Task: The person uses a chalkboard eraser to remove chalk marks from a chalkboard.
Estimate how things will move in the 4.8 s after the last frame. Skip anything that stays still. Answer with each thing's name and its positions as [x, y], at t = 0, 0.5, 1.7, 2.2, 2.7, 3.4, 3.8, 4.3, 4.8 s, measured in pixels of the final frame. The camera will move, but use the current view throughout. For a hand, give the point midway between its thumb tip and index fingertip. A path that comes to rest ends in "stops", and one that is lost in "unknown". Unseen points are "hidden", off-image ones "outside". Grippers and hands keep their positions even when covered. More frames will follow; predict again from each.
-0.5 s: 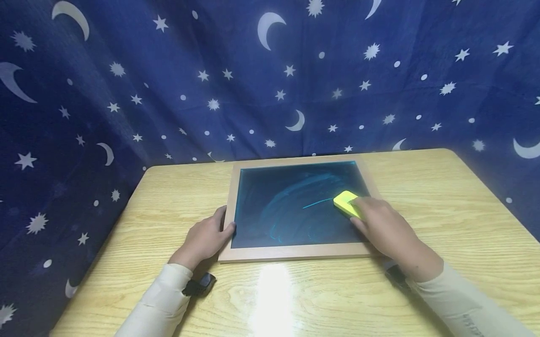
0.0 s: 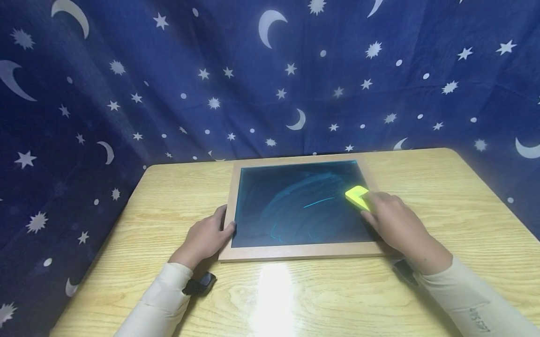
yellow chalkboard eraser: [360, 198] [360, 197] [339, 195] [331, 199] [314, 213] [299, 231] [309, 215] [332, 199] [353, 194]
right hand: [367, 211] [367, 210] [346, 206] [336, 208] [320, 226] [306, 244] [315, 226] [338, 209] [359, 207]

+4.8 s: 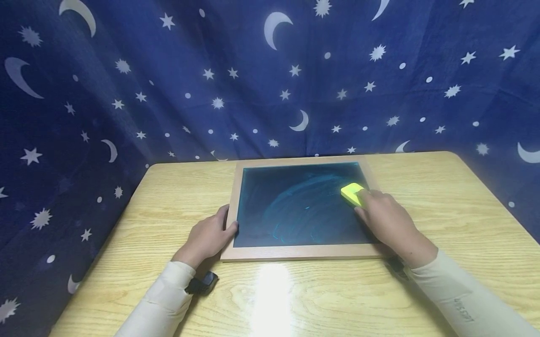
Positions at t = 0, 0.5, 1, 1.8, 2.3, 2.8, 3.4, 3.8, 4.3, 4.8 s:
yellow chalkboard eraser: [355, 196] [350, 195] [331, 200] [311, 209] [294, 227] [295, 227] [326, 216] [355, 206] [388, 195] [404, 195]
right hand: [362, 208] [354, 208] [336, 213] [316, 222] [300, 240] [301, 238] [331, 223] [363, 211] [394, 197] [410, 195]

